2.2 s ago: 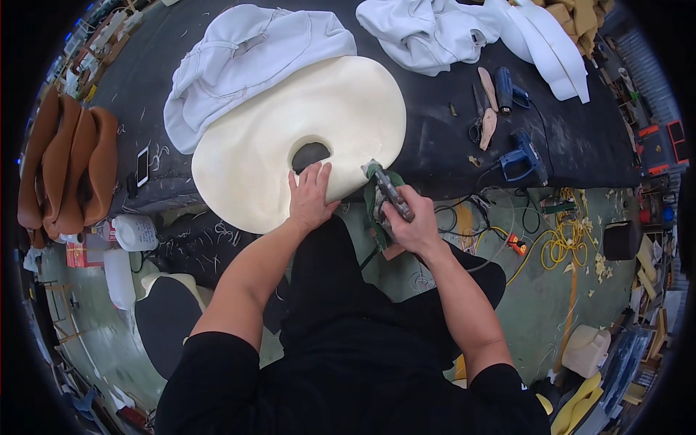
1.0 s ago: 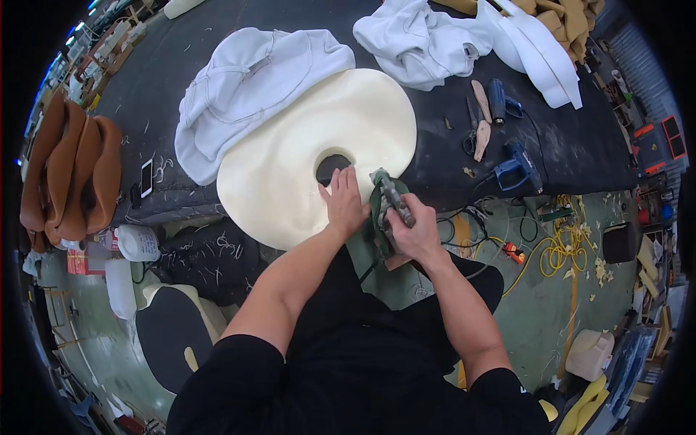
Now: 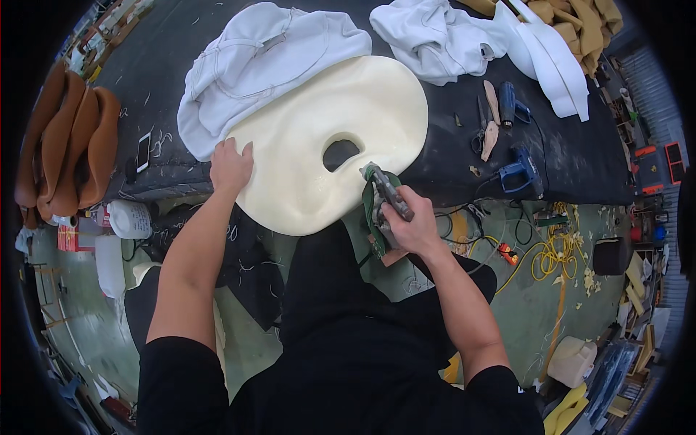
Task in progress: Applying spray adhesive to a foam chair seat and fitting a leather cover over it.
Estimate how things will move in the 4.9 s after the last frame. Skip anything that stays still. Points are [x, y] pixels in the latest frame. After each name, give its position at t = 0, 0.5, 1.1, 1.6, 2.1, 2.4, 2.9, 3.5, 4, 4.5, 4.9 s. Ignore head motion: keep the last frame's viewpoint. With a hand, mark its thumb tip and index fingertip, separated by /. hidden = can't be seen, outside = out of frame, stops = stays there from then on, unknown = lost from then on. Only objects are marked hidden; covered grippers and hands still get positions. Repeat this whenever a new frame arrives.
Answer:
spray gun with green wrapping: [382, 200] [389, 200] [375, 199] [381, 197] [378, 189] [381, 188] [378, 184] [373, 181] [365, 187] [363, 203] [382, 189]
left hand: [249, 145]/[232, 141] [250, 146]/[239, 142] [253, 148]/[251, 135] [266, 120]/[274, 98] [271, 110]/[282, 103] [278, 105]/[293, 96] [271, 102]/[300, 96] [266, 100]/[295, 98] [268, 101]/[297, 96] stops
right hand: [386, 205]/[393, 200] [391, 205]/[397, 200] [382, 203]/[386, 196] [385, 207]/[389, 200] [380, 199]/[385, 192] [383, 198]/[388, 193] [382, 195]/[387, 189] [381, 191]/[385, 185] [371, 197]/[373, 189] [373, 211]/[373, 204] [385, 201]/[388, 193]

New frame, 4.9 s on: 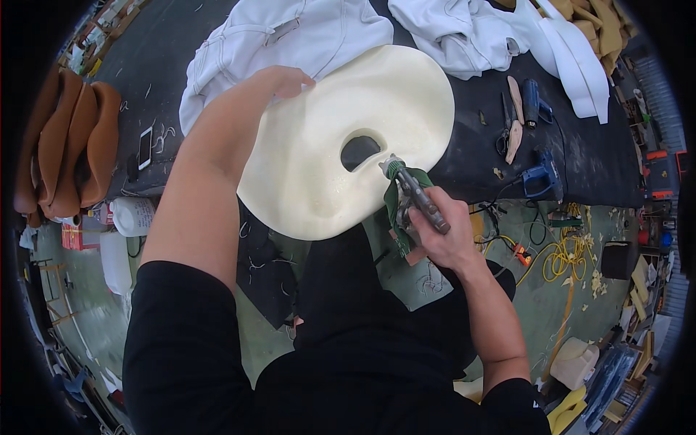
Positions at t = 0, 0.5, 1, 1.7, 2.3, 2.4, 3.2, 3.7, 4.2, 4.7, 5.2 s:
spray gun with green wrapping: [410, 200] [412, 205] [416, 204] [419, 195] [440, 212] [442, 210] [415, 204] [399, 215] [418, 212] [431, 197] [381, 175]
cream foam chair seat with a hole: [346, 139] [346, 139] [344, 139] [346, 139] [346, 138] [346, 138] [342, 138] [344, 140] [345, 139] [365, 148] [365, 148]
white stitched leather seat cover: [281, 43] [281, 43] [281, 43] [281, 43] [281, 43] [281, 43] [281, 43] [281, 43] [281, 43] [258, 96] [253, 91]
left hand: [284, 90]/[314, 85] [282, 92]/[313, 86] [285, 95]/[306, 91] [281, 92]/[312, 87] [282, 93]/[313, 87] [283, 94]/[313, 88] [238, 129]/[248, 111] [237, 151]/[234, 138] [244, 156]/[240, 145] [265, 148]/[221, 152] [264, 122]/[245, 113]
right hand: [413, 213]/[416, 204] [420, 217]/[421, 209] [422, 219]/[424, 210] [423, 206]/[425, 197] [442, 222]/[447, 215] [445, 218]/[450, 212] [420, 215]/[423, 204] [406, 222]/[407, 212] [426, 220]/[422, 205] [440, 205]/[436, 191] [394, 181]/[396, 175]

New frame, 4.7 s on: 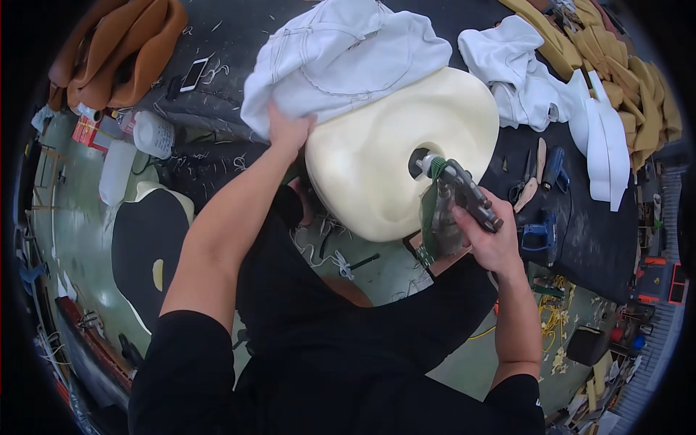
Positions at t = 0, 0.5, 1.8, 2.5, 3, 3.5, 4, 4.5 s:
spray gun with green wrapping: [449, 203] [414, 169] [393, 163] [417, 172] [429, 180] [442, 190] [419, 178] [399, 163]
white stitched leather seat cover: [343, 61] [328, 56] [320, 56] [323, 52] [326, 49] stops
left hand: [313, 114]/[270, 102] [320, 92]/[306, 78] stops
right hand: [455, 212]/[455, 200] [425, 176]/[427, 174] [405, 169]/[406, 160] [427, 184]/[430, 175] [439, 193]/[441, 182] [451, 202]/[455, 194] [429, 188]/[434, 182] [410, 173]/[415, 168]

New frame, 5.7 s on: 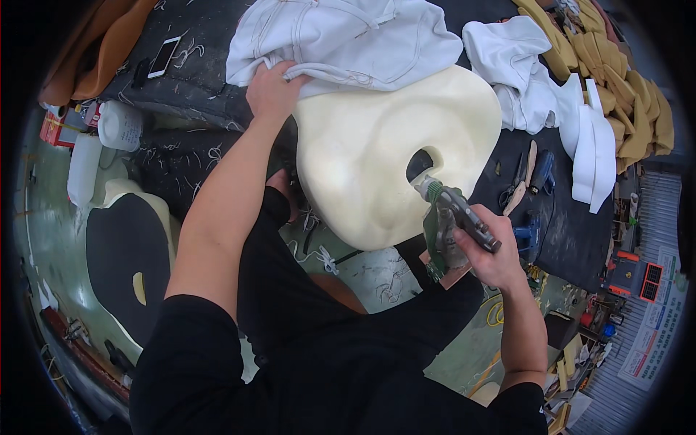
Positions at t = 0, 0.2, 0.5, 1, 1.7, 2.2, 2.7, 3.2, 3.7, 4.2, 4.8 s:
spray gun with green wrapping: [448, 223] [446, 223] [429, 217] [434, 214] [417, 205] [440, 221] [417, 203] [456, 202] [502, 230] [504, 234] [500, 227]
cream foam chair seat with a hole: [396, 151] [396, 151] [396, 151] [396, 151] [396, 151] [396, 151] [396, 151] [396, 151] [404, 154] [399, 157] [375, 168]
white stitched leather seat cover: [343, 41] [343, 40] [344, 40] [343, 42] [343, 42] [345, 39] [345, 39] [349, 38] [353, 50] [359, 50] [358, 54]
left hand: [310, 77]/[294, 65] [310, 77]/[294, 66] [311, 77]/[295, 66] [311, 77]/[296, 65] [313, 77]/[296, 66] [309, 77]/[294, 65] [309, 80]/[293, 68] [295, 103]/[281, 67] [333, 212]/[299, 172] [317, 215]/[276, 167] [272, 212]/[244, 155]
right hand: [458, 233]/[463, 227] [455, 232]/[458, 224] [439, 227]/[442, 218] [446, 226]/[447, 216] [431, 219]/[434, 209] [451, 229]/[458, 225] [430, 212]/[434, 204] [465, 209]/[468, 197] [508, 232]/[508, 225] [509, 241]/[510, 228] [506, 234]/[506, 222]

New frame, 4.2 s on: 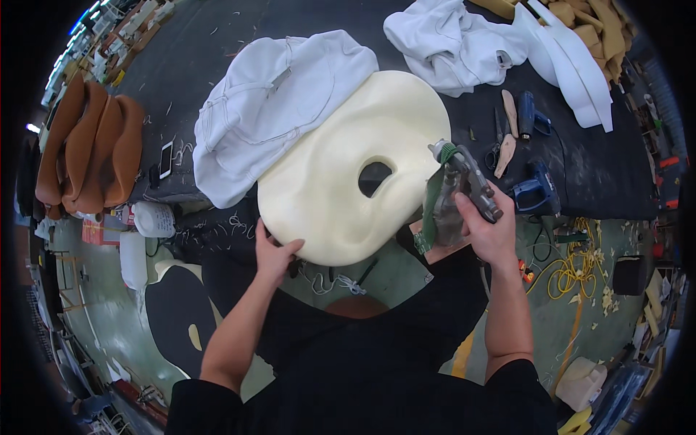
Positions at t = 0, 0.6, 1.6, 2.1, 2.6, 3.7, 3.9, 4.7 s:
spray gun with green wrapping: [451, 194] [443, 188] [420, 163] [410, 164] [406, 168] [418, 171] [408, 168] [409, 168]
cream foam chair seat with a hole: [357, 170] [342, 187] [342, 174] stops
left hand: [303, 242]/[265, 216] [268, 250]/[239, 215] [360, 99]/[372, 91] [357, 92]/[361, 89] [358, 90]/[363, 88] [357, 89]/[366, 88] [356, 89]/[370, 88] [355, 91]/[371, 91]
right hand: [458, 198]/[459, 184] [451, 191]/[452, 181] [427, 171]/[429, 163] [419, 170]/[419, 160] [415, 173]/[416, 166] [426, 179]/[427, 172] [417, 175]/[418, 168] [419, 177]/[420, 167]

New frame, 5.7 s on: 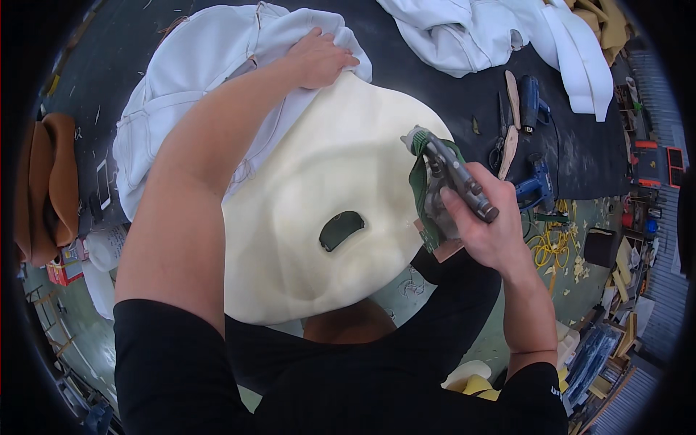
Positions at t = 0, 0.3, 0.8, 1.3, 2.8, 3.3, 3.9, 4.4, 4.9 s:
spray gun with green wrapping: [438, 185] [447, 189] [450, 189] [449, 198] [447, 196] [436, 212] [433, 230] [563, 255] [478, 305]
white stitched leather seat cover: [229, 77] [229, 78] [229, 77] [229, 77] [230, 77] [230, 78] [231, 81] [257, 97] [257, 97]
right hand: [449, 195]/[453, 185] [455, 199]/[460, 190] [460, 197]/[465, 188] [459, 204]/[464, 196] [455, 204]/[460, 196] [446, 219]/[452, 211] [443, 247]/[447, 231] [563, 272]/[566, 259] [492, 294]/[493, 296]

